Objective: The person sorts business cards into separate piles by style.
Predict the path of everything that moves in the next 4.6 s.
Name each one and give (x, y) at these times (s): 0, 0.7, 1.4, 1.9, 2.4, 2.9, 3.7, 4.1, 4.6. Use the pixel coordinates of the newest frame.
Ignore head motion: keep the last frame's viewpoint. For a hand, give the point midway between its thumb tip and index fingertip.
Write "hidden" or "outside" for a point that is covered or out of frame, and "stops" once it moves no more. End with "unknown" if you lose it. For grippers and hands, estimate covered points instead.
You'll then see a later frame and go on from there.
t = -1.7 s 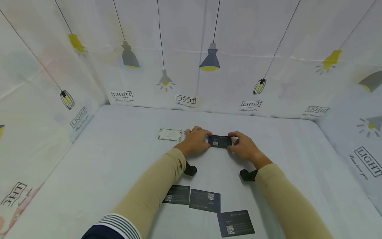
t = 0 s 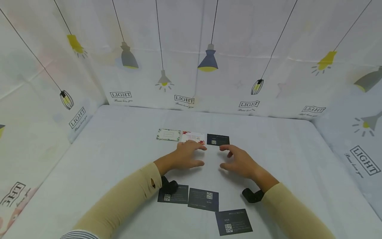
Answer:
black business card with QR code: (204, 200) (204, 200) (204, 198) (204, 197) (206, 193) (207, 187) (218, 159) (221, 154) (220, 143)
left hand: (210, 155) (200, 188) (199, 194) (199, 194) (200, 189) (200, 183) (210, 157) (214, 150) (215, 143)
right hand: (223, 155) (215, 190) (214, 196) (214, 194) (215, 193) (219, 187) (233, 160) (236, 154) (234, 147)

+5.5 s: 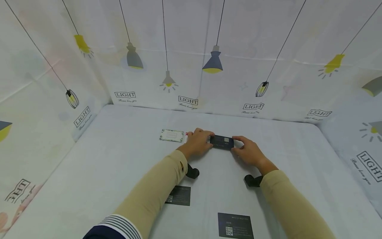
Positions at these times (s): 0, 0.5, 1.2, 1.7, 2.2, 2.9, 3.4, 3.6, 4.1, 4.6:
left hand: (218, 139) (218, 139) (217, 138) (217, 140) (217, 149) (192, 168) (176, 188) (175, 191) stops
right hand: (236, 142) (236, 141) (236, 142) (237, 141) (235, 144) (222, 159) (198, 182) (192, 189) (189, 193) (190, 193)

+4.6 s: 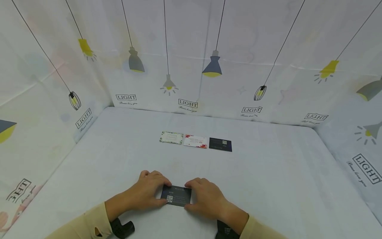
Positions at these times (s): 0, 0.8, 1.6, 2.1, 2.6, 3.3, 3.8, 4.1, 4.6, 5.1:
black business card with QR code: (177, 196) (187, 185) (215, 158) (221, 150) (221, 146) stops
left hand: (175, 192) (185, 184) (213, 155) (220, 147) (221, 143) (220, 141) (220, 141) (219, 141) (219, 141) (219, 148)
right hand: (189, 194) (201, 185) (231, 159) (235, 150) (235, 147) (234, 145) (235, 144) (235, 145) (235, 144) (235, 150)

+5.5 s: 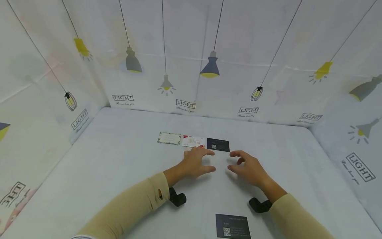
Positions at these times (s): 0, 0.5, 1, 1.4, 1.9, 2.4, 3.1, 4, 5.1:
black business card with QR code: (233, 226) (233, 226) (233, 226) (232, 226) (232, 227) (230, 228) (229, 227) (227, 221) (225, 182)
left hand: (219, 160) (221, 185) (224, 218) (225, 223) (226, 226) (227, 228) (227, 226) (226, 218) (220, 178)
right hand: (233, 159) (234, 187) (239, 217) (238, 228) (237, 229) (235, 229) (234, 228) (234, 222) (241, 182)

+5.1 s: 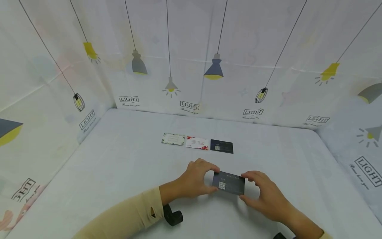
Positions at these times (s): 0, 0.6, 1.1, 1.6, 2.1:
black business card with QR code: (229, 183) (226, 163) (224, 151) (222, 147) (222, 146)
left hand: (223, 179) (221, 160) (221, 150) (220, 145) (219, 144)
right hand: (244, 184) (241, 164) (238, 152) (236, 148) (235, 146)

